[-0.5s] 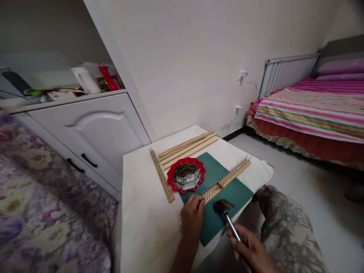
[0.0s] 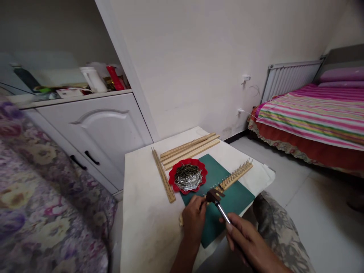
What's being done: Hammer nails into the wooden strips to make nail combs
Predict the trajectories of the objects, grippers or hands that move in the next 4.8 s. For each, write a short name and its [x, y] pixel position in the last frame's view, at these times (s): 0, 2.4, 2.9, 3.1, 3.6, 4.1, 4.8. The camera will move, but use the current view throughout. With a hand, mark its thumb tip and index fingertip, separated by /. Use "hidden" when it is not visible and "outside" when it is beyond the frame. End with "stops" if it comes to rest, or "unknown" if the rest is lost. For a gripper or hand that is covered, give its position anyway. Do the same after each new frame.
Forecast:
claw hammer: [223, 214] hidden hidden hidden [237, 224] [232, 230] [230, 227]
steel nail: hidden [195, 189] [233, 232] [230, 231] [205, 211] [199, 201] [200, 200]
left hand: [203, 203]/[208, 204] [192, 192]/[195, 194] [226, 233]/[232, 237] [229, 235]/[232, 236] [206, 210]/[207, 212] [199, 200]/[201, 204] [200, 201]/[202, 201]

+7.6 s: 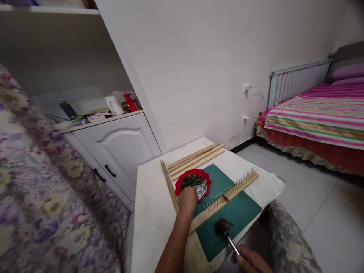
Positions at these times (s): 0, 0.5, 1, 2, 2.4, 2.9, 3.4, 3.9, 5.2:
claw hammer: hidden [231, 245] [240, 222] [239, 236] [236, 241] [236, 241] [221, 224] [217, 223] hidden
steel nail: hidden [191, 204] [224, 225] [209, 225] [205, 211] [206, 211] [206, 212] [206, 213] hidden
left hand: [195, 195]/[196, 196] [188, 207]/[191, 210] [219, 230]/[219, 235] [209, 221]/[209, 223] [205, 212]/[207, 213] [205, 212]/[208, 214] [205, 214]/[209, 217] [205, 214]/[209, 216] [196, 194]/[197, 195]

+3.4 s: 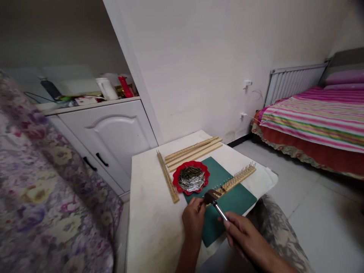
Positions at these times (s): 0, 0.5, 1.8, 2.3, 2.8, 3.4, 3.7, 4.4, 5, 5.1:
claw hammer: [221, 212] [218, 211] hidden hidden [235, 225] [240, 209] [240, 213] [234, 234] stops
steel nail: hidden hidden hidden hidden [197, 187] [228, 226] [229, 222] [192, 204] [200, 201] [200, 201]
left hand: [203, 203]/[207, 206] [203, 204]/[207, 206] [194, 185]/[195, 185] [195, 183]/[195, 185] [197, 188]/[198, 191] [225, 218]/[225, 222] [229, 226]/[230, 229] [194, 203]/[194, 204] [199, 200]/[201, 202] [200, 200]/[201, 201]

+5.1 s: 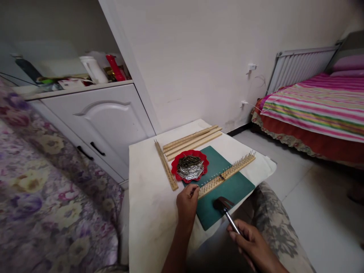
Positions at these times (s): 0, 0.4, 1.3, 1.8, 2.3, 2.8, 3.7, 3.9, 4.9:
claw hammer: [230, 220] [230, 220] [210, 199] [225, 214] [227, 214] [229, 213] [228, 216] stops
steel nail: hidden hidden hidden hidden hidden hidden hidden [192, 169] [197, 192]
left hand: [198, 188]/[199, 189] [198, 189]/[201, 190] [197, 191]/[201, 190] [198, 191]/[200, 190] [190, 177]/[193, 177] [189, 176]/[190, 177] [189, 173]/[191, 173] [191, 172]/[194, 173] [194, 191]/[195, 193]
right hand: [228, 230]/[230, 234] [230, 230]/[230, 235] [211, 202]/[215, 213] [227, 222]/[230, 234] [231, 221]/[228, 232] [235, 221]/[235, 232] [233, 224]/[231, 236] [232, 224]/[231, 235] [228, 225]/[229, 237]

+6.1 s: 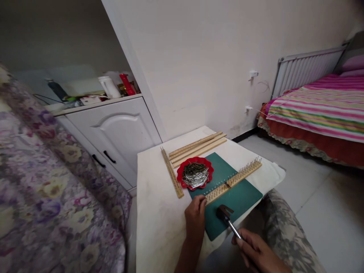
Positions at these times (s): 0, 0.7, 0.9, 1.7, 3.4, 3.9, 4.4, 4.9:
claw hammer: [233, 228] [229, 221] [220, 210] [219, 209] hidden hidden [231, 228] [231, 228]
steel nail: hidden hidden hidden hidden hidden [198, 181] [193, 198] [197, 202]
left hand: [204, 200]/[207, 202] [205, 200]/[209, 203] [205, 202]/[209, 205] [205, 202]/[208, 206] [196, 183]/[196, 185] [196, 184]/[199, 185] [193, 200]/[196, 202] [195, 203]/[199, 206]
right hand: [235, 236]/[235, 249] [230, 231]/[237, 245] [221, 218]/[227, 231] [222, 218]/[229, 232] unknown

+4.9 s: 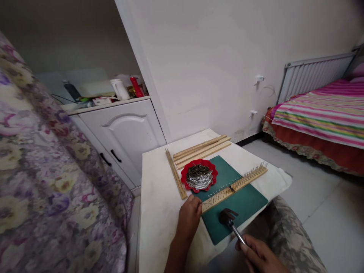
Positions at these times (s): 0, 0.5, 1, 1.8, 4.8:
claw hammer: [236, 232] [236, 231] [236, 232] [217, 210] hidden
left hand: [200, 205]/[203, 208] [201, 204]/[204, 208] [205, 203]/[206, 205] [204, 204]/[206, 207] [206, 193]/[206, 190]
right hand: [240, 242]/[241, 256] [240, 242]/[241, 256] [239, 243]/[242, 258] [219, 216]/[225, 230] unknown

